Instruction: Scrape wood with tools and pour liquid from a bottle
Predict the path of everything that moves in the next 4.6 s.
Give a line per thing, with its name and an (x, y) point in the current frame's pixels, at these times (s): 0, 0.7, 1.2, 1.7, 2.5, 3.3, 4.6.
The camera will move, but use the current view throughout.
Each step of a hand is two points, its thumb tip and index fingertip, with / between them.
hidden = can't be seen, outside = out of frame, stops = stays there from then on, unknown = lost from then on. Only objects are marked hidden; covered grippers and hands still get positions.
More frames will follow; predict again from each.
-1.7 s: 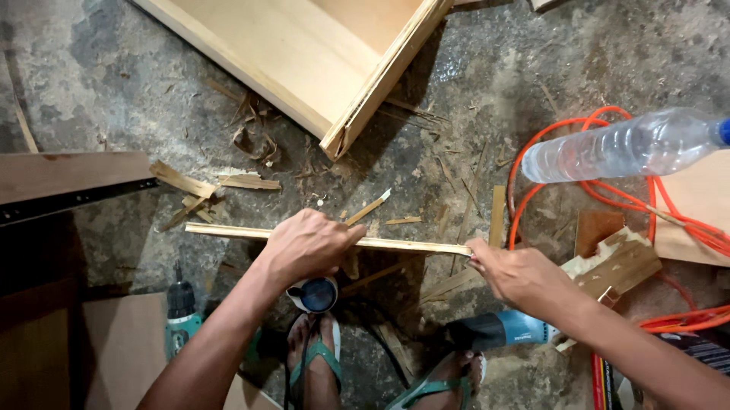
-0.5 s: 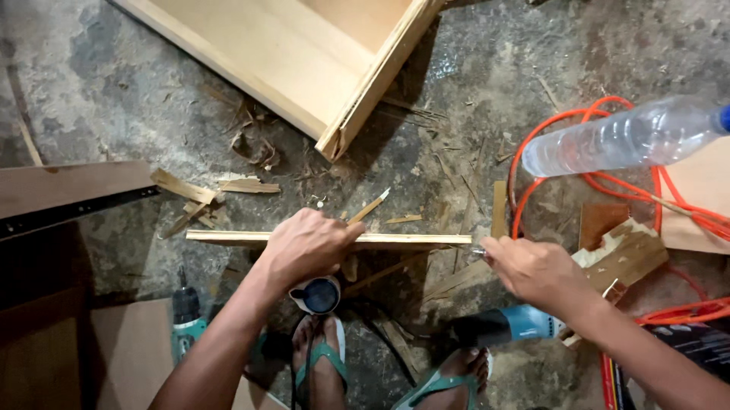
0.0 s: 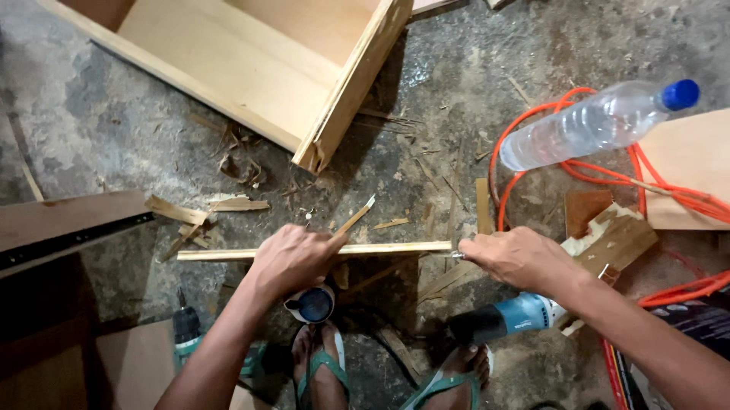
plywood panel: (316, 252) (290, 264) (320, 268) (323, 247) (302, 247) stops
red utility knife: (459, 254) (482, 275) (444, 240) (450, 225) (414, 244) (410, 237) (431, 266)
left hand: (327, 263)/(335, 248) (294, 272)/(299, 261) (337, 273)/(361, 250) (342, 260)/(356, 229) (335, 253)/(346, 226) (337, 246)/(343, 226) (338, 252)/(349, 230)
right hand: (476, 254)/(475, 256) (464, 270)/(455, 261) (416, 242)/(417, 245) (430, 225)/(421, 230) (425, 257)/(411, 267) (416, 253)/(405, 266) (429, 234)/(414, 261)

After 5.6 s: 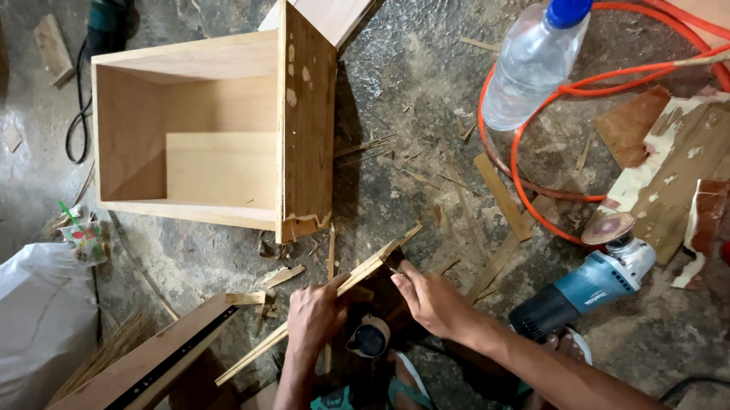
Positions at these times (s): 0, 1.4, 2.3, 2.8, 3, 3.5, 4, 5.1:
red utility knife: (394, 268) (396, 266) (395, 257) (400, 266) (400, 261) (403, 258) (396, 255) (393, 245)
left hand: (342, 302)/(349, 277) (348, 299)/(350, 279) (346, 303)/(353, 276) (346, 302)/(351, 274) (346, 299)/(352, 275) (348, 299)/(353, 276) (352, 290)/(349, 275) (349, 285)/(347, 276)
right hand: (399, 283)/(397, 264) (397, 274)/(395, 275) (397, 265)/(395, 265) (406, 276)/(401, 276) (405, 274)/(400, 275) (410, 263)/(404, 286) (397, 271)/(401, 276) (394, 253)/(399, 269)

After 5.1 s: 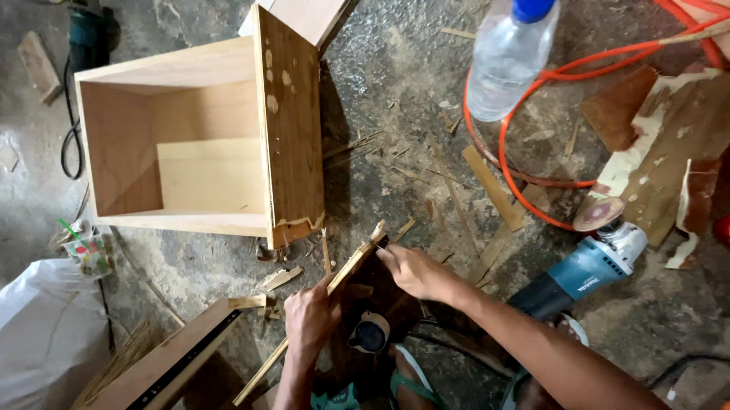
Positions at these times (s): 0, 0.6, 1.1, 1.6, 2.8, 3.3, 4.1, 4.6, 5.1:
plywood panel: (313, 317) (324, 306) (314, 311) (310, 309) (329, 307) (334, 297) (334, 307) (335, 304) (337, 295)
red utility knife: (380, 247) (386, 253) (385, 251) (384, 251) (393, 257) (390, 258) (395, 257) (413, 251) (398, 249)
left hand: (340, 288)/(338, 278) (334, 296)/(330, 279) (349, 279)/(345, 263) (350, 264)/(340, 263) (374, 284)/(364, 263) (373, 277)/(364, 260) (368, 280)/(364, 266) (369, 298)/(368, 266) (371, 267)/(364, 262)
right hand: (381, 255)/(387, 270) (390, 262)/(389, 266) (388, 262)/(388, 266) (386, 260)/(386, 267) (398, 270)/(398, 269) (395, 272)/(405, 275) (401, 272)/(402, 275) (414, 262)/(415, 276) (406, 259)/(402, 265)

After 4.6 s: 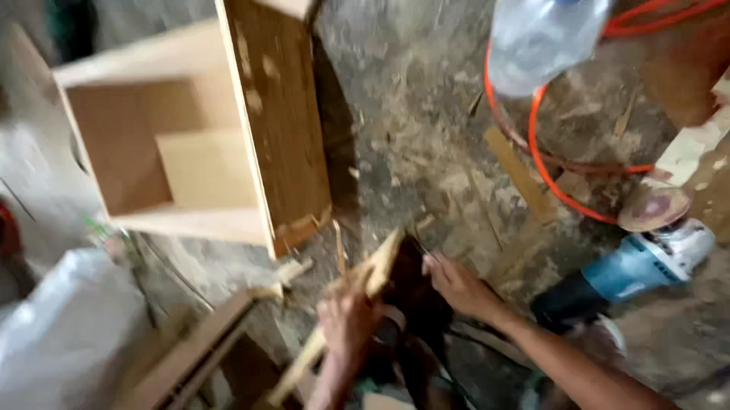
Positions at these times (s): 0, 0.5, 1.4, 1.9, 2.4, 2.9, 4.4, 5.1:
red utility knife: (423, 253) (405, 260) (401, 260) (397, 245) stops
left hand: (376, 304)/(374, 272) (375, 277)/(368, 270) (379, 286)/(371, 267) (381, 282)/(371, 266) (371, 273)/(363, 263) (371, 274)/(360, 273) (370, 285)/(364, 265) (370, 274)/(363, 266)
right hand: (424, 267)/(425, 280) (412, 273)/(410, 276) (408, 272)/(409, 269) (404, 260)/(404, 245) (407, 259)/(406, 250) (406, 256)/(410, 272) (407, 263)/(401, 251) (403, 259)/(400, 258)

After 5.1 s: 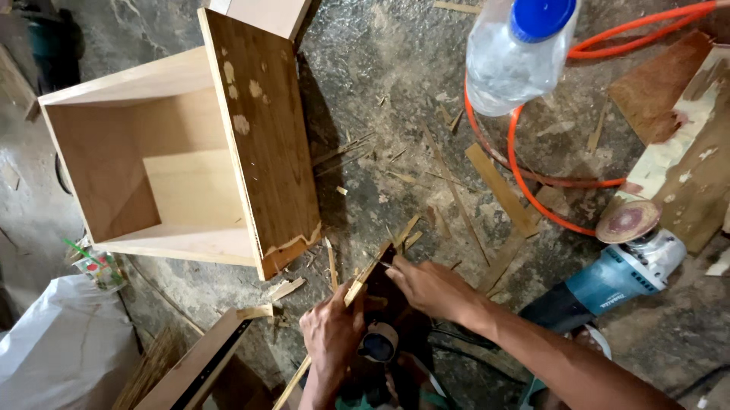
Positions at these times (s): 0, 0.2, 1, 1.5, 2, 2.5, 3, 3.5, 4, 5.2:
right hand: (394, 275)/(392, 274) (395, 277)/(391, 270) (394, 273)/(391, 263) (399, 278)/(395, 265) (397, 269)/(390, 256) (393, 265)/(397, 267) (393, 272)/(392, 260) stops

